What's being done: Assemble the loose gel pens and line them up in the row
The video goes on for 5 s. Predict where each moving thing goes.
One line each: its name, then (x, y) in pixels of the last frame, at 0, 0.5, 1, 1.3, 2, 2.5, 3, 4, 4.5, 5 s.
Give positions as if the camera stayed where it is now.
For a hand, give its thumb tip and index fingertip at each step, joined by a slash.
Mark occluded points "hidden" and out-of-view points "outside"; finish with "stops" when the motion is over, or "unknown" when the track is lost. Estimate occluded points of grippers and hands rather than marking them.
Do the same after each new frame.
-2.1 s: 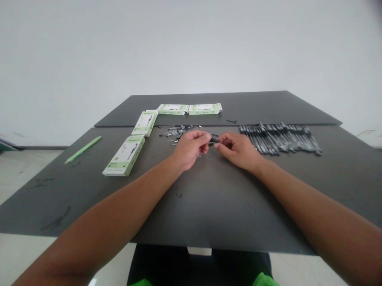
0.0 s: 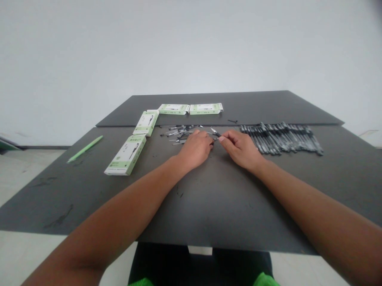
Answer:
clear pen cap: hidden hidden (202, 127) (200, 126) (208, 133) (210, 135) (211, 134) (214, 126) stops
left hand: (212, 145)/(214, 148) (210, 146)/(212, 148) (203, 131)/(206, 128) (201, 126)/(199, 124) (207, 128)/(203, 128) (212, 132)/(207, 132) (210, 129)/(209, 132) (213, 148)/(212, 120) (215, 151)/(213, 120) (218, 153)/(214, 122)

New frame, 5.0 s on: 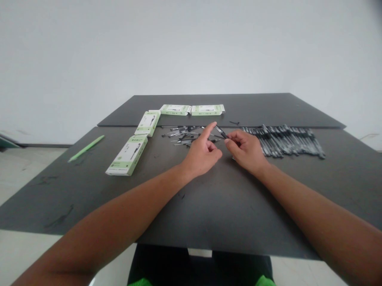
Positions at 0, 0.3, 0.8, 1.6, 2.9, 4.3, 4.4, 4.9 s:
black gel pen: (226, 137) (228, 134) (253, 120) (243, 135) (243, 137) hidden hidden hidden
clear pen cap: (218, 130) (221, 125) (249, 108) (241, 127) (240, 131) hidden hidden hidden
left hand: (219, 154)/(216, 123) (223, 154)/(215, 120) (214, 149)/(215, 134) (213, 148)/(215, 135) (212, 147)/(214, 134) (186, 131)/(193, 130) (183, 130)/(190, 129) (190, 136)/(196, 132)
right hand: (227, 140)/(227, 143) (229, 137)/(229, 139) (251, 123)/(250, 125) (244, 137)/(245, 135) (244, 138)/(244, 140) (234, 140)/(235, 142) stops

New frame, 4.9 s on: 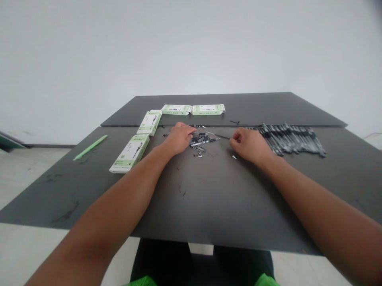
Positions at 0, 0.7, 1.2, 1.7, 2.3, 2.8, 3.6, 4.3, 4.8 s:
clear pen barrel with black grip: hidden (192, 131) (209, 128) (221, 132) (236, 131) (235, 133) (234, 136) (229, 138) (224, 141)
thin black ink refill: hidden hidden hidden hidden hidden hidden (193, 134) (189, 108) (197, 120)
left hand: (191, 136)/(197, 132) (191, 133)/(195, 132) (206, 132)/(207, 129) (218, 141)/(219, 139) (188, 132)/(194, 130) (186, 144)/(190, 142) (187, 140)/(189, 141) (201, 116)/(196, 124) (211, 128)/(209, 129)
right hand: (233, 140)/(234, 142) (233, 141)/(234, 142) (225, 136)/(222, 139) (221, 133)/(226, 142) (237, 125)/(240, 132) (235, 126)/(233, 135) (233, 128)/(233, 136) (224, 136)/(227, 142) (219, 142)/(224, 149)

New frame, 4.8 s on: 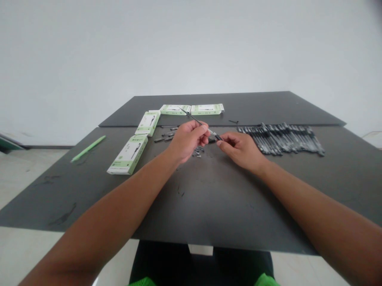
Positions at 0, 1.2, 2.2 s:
thin black ink refill: (196, 120) (203, 126) (210, 133)
left hand: (209, 128)/(207, 129) (215, 133)/(210, 138) (205, 123)/(202, 129)

